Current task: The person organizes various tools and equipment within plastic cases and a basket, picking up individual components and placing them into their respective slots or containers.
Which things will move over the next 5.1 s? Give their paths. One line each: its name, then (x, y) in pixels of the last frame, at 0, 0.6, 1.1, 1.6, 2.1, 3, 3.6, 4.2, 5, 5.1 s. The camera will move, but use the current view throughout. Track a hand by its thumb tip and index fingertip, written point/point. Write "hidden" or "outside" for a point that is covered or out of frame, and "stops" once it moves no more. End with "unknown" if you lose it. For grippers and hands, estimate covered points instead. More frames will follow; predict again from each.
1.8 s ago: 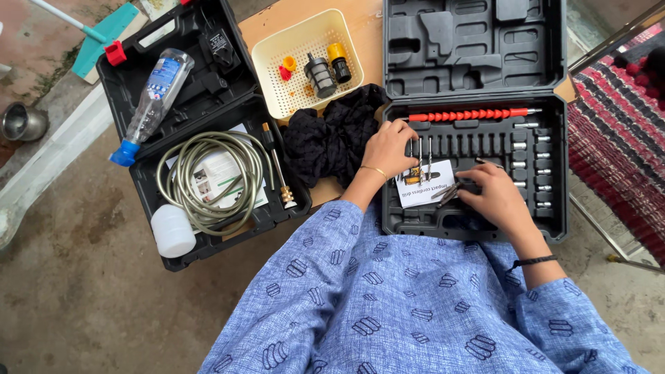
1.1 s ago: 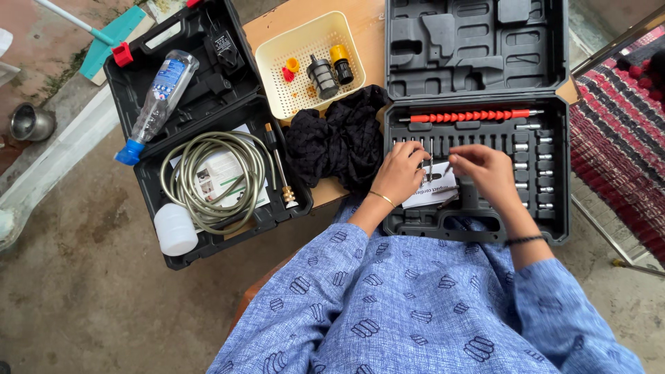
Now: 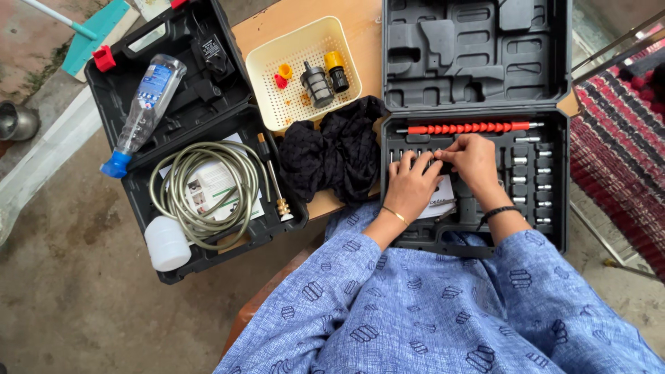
steel screwdriver bit: (436, 156) (440, 156) (457, 168) (450, 159) stops
steel screwdriver bit: hidden hidden hidden hidden hidden hidden hidden (453, 179) (456, 160) (457, 162)
left hand: (440, 180)/(439, 164) (436, 180)/(438, 167) (452, 188)/(452, 182) (447, 147)/(445, 138) (452, 150)/(445, 136) (452, 148)/(444, 147) (447, 193)/(448, 185) (455, 184)/(454, 173) (438, 178)/(452, 159) (437, 175)/(456, 153)
right hand: (438, 152)/(447, 154) (445, 156)/(449, 154) (465, 169)/(457, 164) (448, 167)/(454, 160) (446, 171)/(458, 160) (447, 170)/(459, 177) (450, 205)/(454, 195) (461, 175)/(463, 167) (457, 162)/(461, 157) (458, 163)/(462, 157)

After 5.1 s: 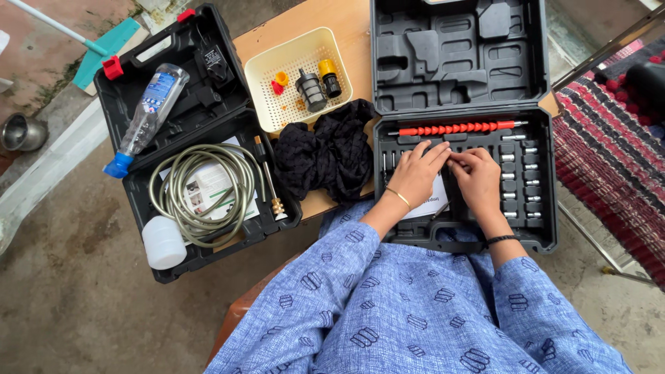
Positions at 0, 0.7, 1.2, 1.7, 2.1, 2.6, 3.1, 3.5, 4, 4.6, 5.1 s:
steel screwdriver bit: hidden hidden hidden hidden hidden hidden (483, 189) (482, 194) (481, 170) (462, 152) (460, 151)
left hand: (430, 172)/(447, 150) (448, 165)/(450, 146) (448, 168)/(448, 155) (442, 180)/(453, 149) (445, 189)/(452, 151) (438, 182)/(452, 149) (430, 184)/(445, 155) (442, 212)/(442, 209) (433, 213)/(436, 212) (437, 209)/(443, 200) (457, 149)/(451, 135)
right hand: (450, 160)/(453, 154) (456, 159)/(462, 154) (457, 161)/(461, 157) (457, 161)/(463, 158) (453, 201)/(457, 178) (457, 209)/(456, 196) (490, 194)/(486, 181) (491, 194)/(490, 189) (488, 172)/(482, 163) (462, 157)/(471, 150) (461, 158)/(467, 153)

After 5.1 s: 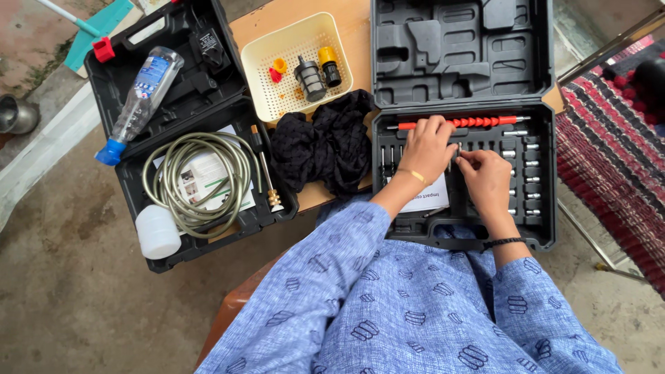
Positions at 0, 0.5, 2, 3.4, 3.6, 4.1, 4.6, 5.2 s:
steel screwdriver bit: hidden hidden hidden hidden (477, 197) (475, 149) (473, 149) (469, 149)
left hand: (455, 150)/(450, 136) (466, 143)/(458, 131) (455, 150)/(456, 143) (450, 173)/(454, 136) (446, 177)/(451, 134) (446, 178)/(455, 141) (457, 162)/(471, 138) (452, 167)/(466, 143)
right hand: (459, 159)/(466, 155) (464, 155)/(473, 156) (461, 151)/(481, 153) (481, 194)/(488, 187) (476, 199)/(481, 192) (469, 163)/(474, 154) (472, 155)/(480, 151) (465, 159)/(487, 158)

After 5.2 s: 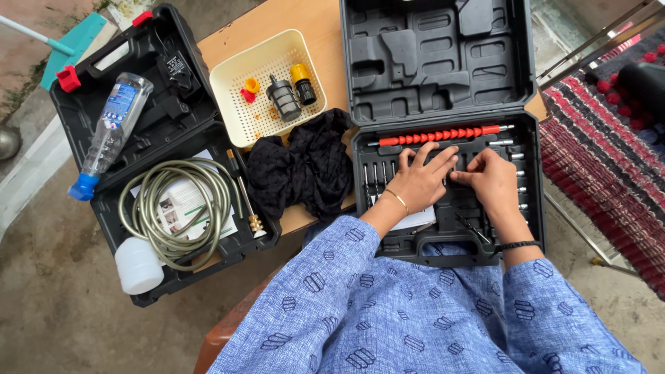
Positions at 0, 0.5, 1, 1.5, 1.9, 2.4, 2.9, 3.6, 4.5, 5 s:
steel screwdriver bit: (467, 189) (467, 189) (467, 189) (467, 189) (467, 189) (467, 189) (467, 189) (462, 194) (463, 169) (463, 168)
left hand: (440, 185)/(452, 159) (440, 180)/(452, 155) (437, 183)/(450, 161) outside outside (395, 224)/(408, 231) (421, 218)/(437, 204) (411, 228)/(409, 189) (449, 183)/(464, 157) (446, 183)/(460, 158)
right hand: (453, 175)/(475, 173) (451, 171)/(470, 164) (451, 176)/(466, 173) (458, 175)/(476, 172) (474, 152)/(476, 152) outside (468, 356)/(453, 351) (468, 199)/(470, 192) (464, 169)/(476, 167) (463, 170)/(478, 170)

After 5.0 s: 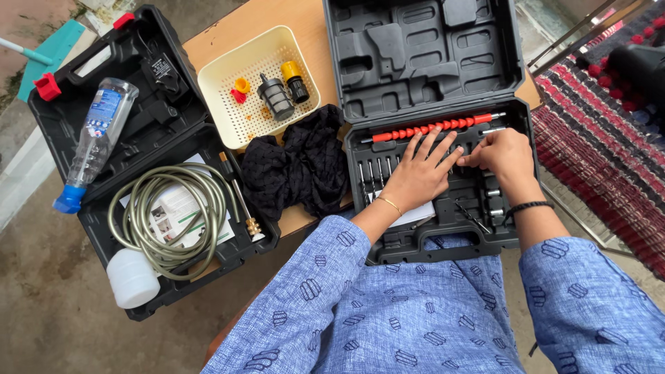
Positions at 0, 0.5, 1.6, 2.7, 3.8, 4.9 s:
steel screwdriver bit: (461, 160) (458, 163) (469, 172) stops
steel screwdriver bit: hidden hidden (483, 161) (473, 189) (431, 209) (473, 154)
left hand: (445, 175)/(458, 150) (445, 175)/(458, 148) (411, 185)/(423, 168) (425, 229)/(431, 226) (420, 214)/(426, 205) (473, 144)/(468, 135)
right hand: (461, 162)/(476, 161) (461, 165)/(477, 162) (490, 173)/(495, 169) (469, 210)/(475, 194) (433, 216)/(435, 201) (473, 162)/(477, 159)

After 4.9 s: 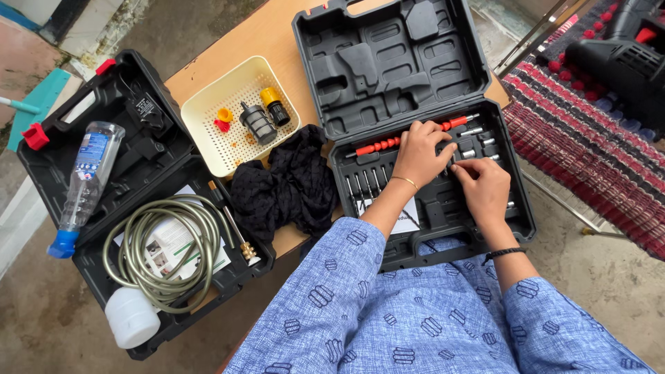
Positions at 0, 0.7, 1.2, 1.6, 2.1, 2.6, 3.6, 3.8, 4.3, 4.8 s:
black drill kit case: (409, 125) (409, 125) (409, 125) (409, 125) (409, 125) (409, 125) (412, 136) (414, 138) (413, 134) (500, 178)
steel screwdriver bit: (453, 159) (452, 157) (447, 156) (454, 155) (450, 155) (450, 156) (460, 178) stops
left hand: (452, 150)/(447, 142) (452, 147)/(446, 143) (449, 146)/(446, 140) (453, 148)/(451, 141) (446, 147)/(447, 146) (447, 149)/(446, 147) (378, 137)/(364, 122) (380, 137)/(366, 125) (342, 72)/(327, 75) (437, 56)/(420, 52)
right hand: (454, 167)/(458, 164) (451, 163)/(468, 162) (448, 165)/(468, 165) (455, 161)/(470, 164) (450, 160)/(466, 165) (449, 162)/(467, 164) (515, 175)/(530, 166) (522, 180)/(535, 177) (506, 209)/(515, 201) (583, 308)/(602, 299)

